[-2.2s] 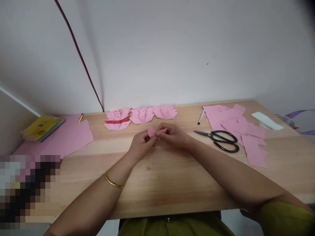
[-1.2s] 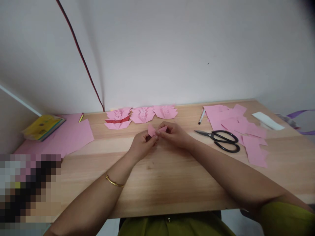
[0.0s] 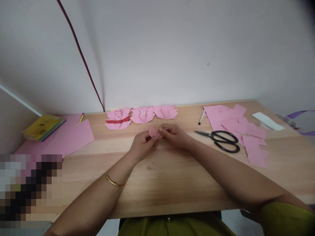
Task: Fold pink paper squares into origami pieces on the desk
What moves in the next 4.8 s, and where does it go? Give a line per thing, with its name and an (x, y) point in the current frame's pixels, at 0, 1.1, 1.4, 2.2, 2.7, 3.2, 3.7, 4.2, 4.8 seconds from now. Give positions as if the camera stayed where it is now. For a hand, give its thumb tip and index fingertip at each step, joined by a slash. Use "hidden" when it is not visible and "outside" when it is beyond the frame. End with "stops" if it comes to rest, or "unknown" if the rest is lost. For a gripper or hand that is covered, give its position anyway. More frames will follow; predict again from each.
left hand: (159, 137)/(158, 141) (157, 133)/(156, 139) (155, 133)/(155, 139) (154, 132)/(154, 137) (156, 134)/(155, 138) (154, 133)/(153, 138) (155, 132)/(154, 138) (155, 133)/(155, 138) (157, 134)/(156, 140)
right hand: (159, 131)/(160, 136) (158, 134)/(159, 136) (157, 136)/(160, 138) stops

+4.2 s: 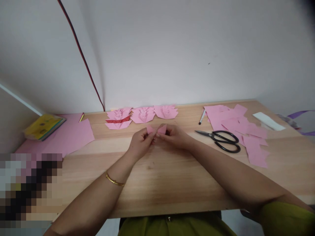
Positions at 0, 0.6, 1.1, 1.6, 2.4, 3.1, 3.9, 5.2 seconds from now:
left hand: (156, 133)/(155, 138) (157, 134)/(157, 139) (150, 127)/(156, 137) (156, 132)/(157, 137) (158, 134)/(157, 137) (159, 135)/(157, 137) (158, 135)/(159, 136) (158, 138)/(158, 134)

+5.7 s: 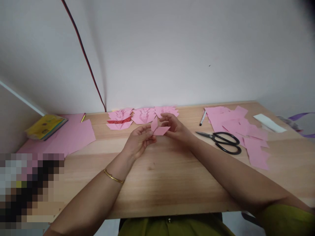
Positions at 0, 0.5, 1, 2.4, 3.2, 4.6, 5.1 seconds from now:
left hand: (154, 133)/(153, 127) (158, 135)/(155, 138) (155, 135)/(152, 139) (159, 137)/(154, 143) (159, 135)/(155, 138) (158, 138)/(156, 140) (156, 137)/(152, 143)
right hand: (162, 133)/(160, 118) (160, 134)/(159, 134) (160, 138)/(156, 134) (161, 134)/(161, 134) (161, 133)/(162, 132) (160, 135)/(161, 137) (160, 136)/(163, 139)

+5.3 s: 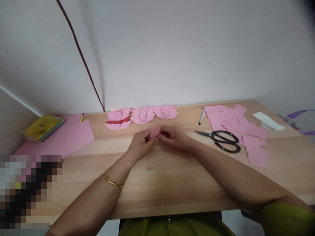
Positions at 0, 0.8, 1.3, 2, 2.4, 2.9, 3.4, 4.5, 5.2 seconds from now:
left hand: (156, 137)/(151, 143) (157, 137)/(150, 143) (156, 138)/(155, 142) (157, 139)/(156, 142) (157, 139)/(155, 142) (158, 139)/(156, 143) (157, 139)/(156, 142) stops

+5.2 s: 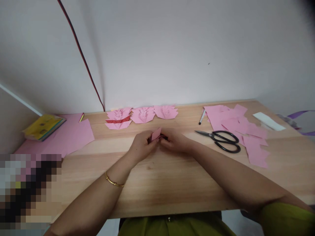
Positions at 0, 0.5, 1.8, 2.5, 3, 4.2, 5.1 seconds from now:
left hand: (158, 139)/(158, 140) (158, 138)/(158, 139) (158, 139)/(158, 139) (158, 139)/(157, 139) (158, 139)/(157, 139) (158, 138)/(157, 140) (158, 137)/(152, 143)

